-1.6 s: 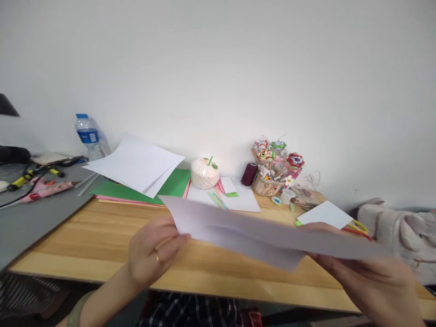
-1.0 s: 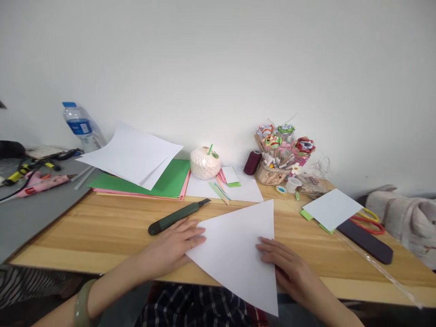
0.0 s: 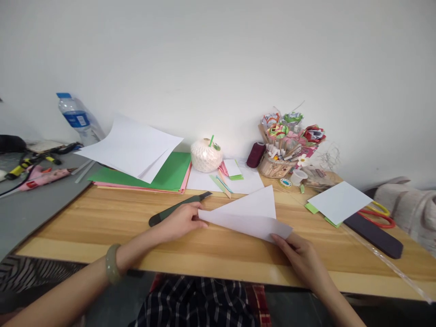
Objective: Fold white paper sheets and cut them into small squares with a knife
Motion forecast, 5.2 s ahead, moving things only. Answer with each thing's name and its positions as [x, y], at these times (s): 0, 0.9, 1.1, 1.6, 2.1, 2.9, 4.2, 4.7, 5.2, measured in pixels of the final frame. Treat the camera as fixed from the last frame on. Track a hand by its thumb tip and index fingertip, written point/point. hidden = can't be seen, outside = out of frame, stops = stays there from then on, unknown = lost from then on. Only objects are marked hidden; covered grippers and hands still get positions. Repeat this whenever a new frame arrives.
left hand: [209, 223]/[209, 223] [209, 219]/[202, 220] [208, 221]/[205, 214] [205, 218]/[202, 218] [204, 217]/[201, 219] [205, 216]/[211, 206] [205, 219]/[202, 214] [201, 214]/[204, 214] [197, 218]/[207, 219]
right hand: [273, 236]/[278, 250] [271, 234]/[275, 245] [270, 233]/[277, 245] [273, 234]/[279, 244] [271, 233]/[276, 239] [269, 233]/[275, 237] [215, 244]/[209, 228] [207, 248]/[205, 223] [208, 247]/[206, 219]

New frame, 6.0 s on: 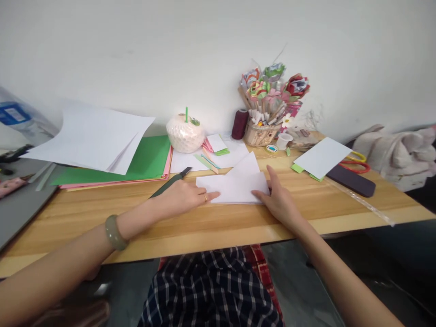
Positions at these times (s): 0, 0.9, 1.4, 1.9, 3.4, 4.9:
white paper sheet: [238, 184] [246, 183] [244, 180] [247, 183] [224, 183] [232, 190]
dark green utility knife: [168, 184] [168, 184] [168, 184] [168, 184] [168, 184] [301, 225]
left hand: [202, 195]/[217, 194] [218, 196]/[240, 203] [219, 197]/[240, 203] [219, 198]/[241, 205] [182, 227]/[190, 195] [208, 198]/[207, 190]
right hand: [255, 189]/[267, 167] [261, 190]/[266, 169] [251, 207]/[249, 187] [267, 218]/[267, 203] [246, 230]/[239, 208] [277, 232]/[270, 217]

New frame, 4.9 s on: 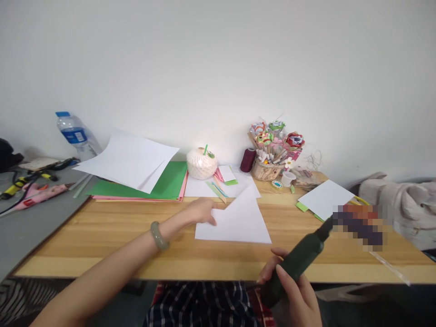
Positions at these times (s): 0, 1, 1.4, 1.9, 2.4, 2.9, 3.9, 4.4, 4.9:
white paper sheet: [237, 221] [182, 213] [181, 208] [179, 209] stops
dark green utility knife: [298, 260] [257, 265] [262, 274] [243, 276] [239, 268] [240, 268] [237, 271] [238, 269] [237, 265]
left hand: [215, 225]/[215, 217] [196, 237]/[186, 213] [180, 251]/[207, 237] [191, 235]/[205, 234] [186, 240]/[205, 238] [185, 242]/[206, 238] [207, 233]/[205, 210] unknown
right hand: [279, 266]/[272, 251] [261, 285]/[258, 248] [273, 294]/[260, 275] [269, 300]/[244, 268] [261, 289]/[241, 260] [266, 290]/[244, 262] [256, 294]/[241, 265] [254, 289]/[239, 261] [249, 282]/[237, 256]

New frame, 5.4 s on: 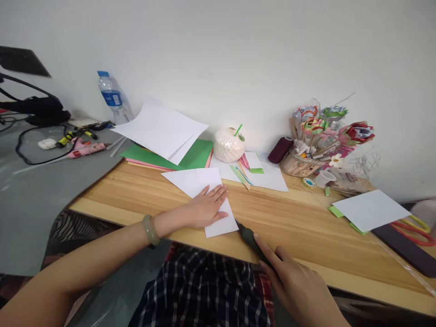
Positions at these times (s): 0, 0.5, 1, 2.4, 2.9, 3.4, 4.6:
white paper sheet: [201, 186] [200, 186] [205, 200] [209, 210] stops
dark green utility knife: [253, 243] [248, 232] [250, 249] [244, 230] [238, 215] [232, 197] [273, 190]
right hand: [269, 260]/[258, 236] [260, 247]/[251, 225] [265, 271]/[255, 244] [253, 247]/[247, 224] [246, 230]/[242, 210] [237, 209]/[235, 192] [276, 199]/[276, 187]

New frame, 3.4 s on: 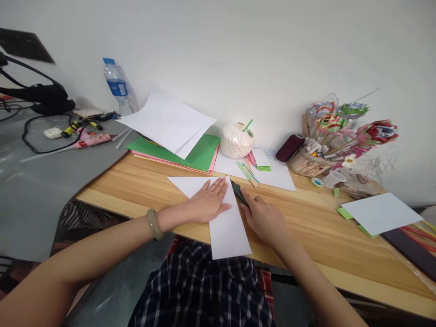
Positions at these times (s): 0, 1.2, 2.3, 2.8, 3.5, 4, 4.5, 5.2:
white paper sheet: [214, 205] [214, 203] [232, 202] [235, 206] [236, 205] [238, 209] [235, 207] [242, 219]
dark green utility knife: [239, 193] [280, 189] [289, 203] stops
white paper strip: hidden [231, 236] [258, 230] [315, 222] [388, 211] stops
left hand: [232, 205]/[228, 184] [234, 208]/[231, 188] [236, 179]/[236, 176] [234, 188]/[239, 178] [227, 208]/[225, 181] [229, 202]/[228, 182] [226, 195]/[228, 184] [215, 220]/[233, 192]
right hand: [244, 206]/[242, 189] [284, 198]/[284, 186] [298, 251]/[284, 242] unknown

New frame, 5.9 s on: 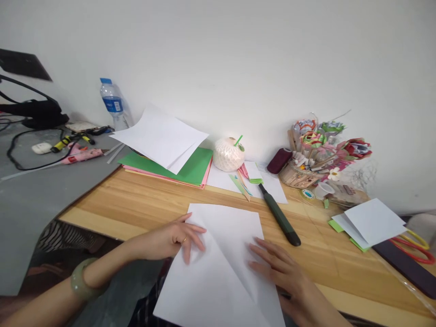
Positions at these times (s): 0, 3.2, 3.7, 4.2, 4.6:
white paper sheet: [219, 268] hidden hidden [225, 229] [225, 229]

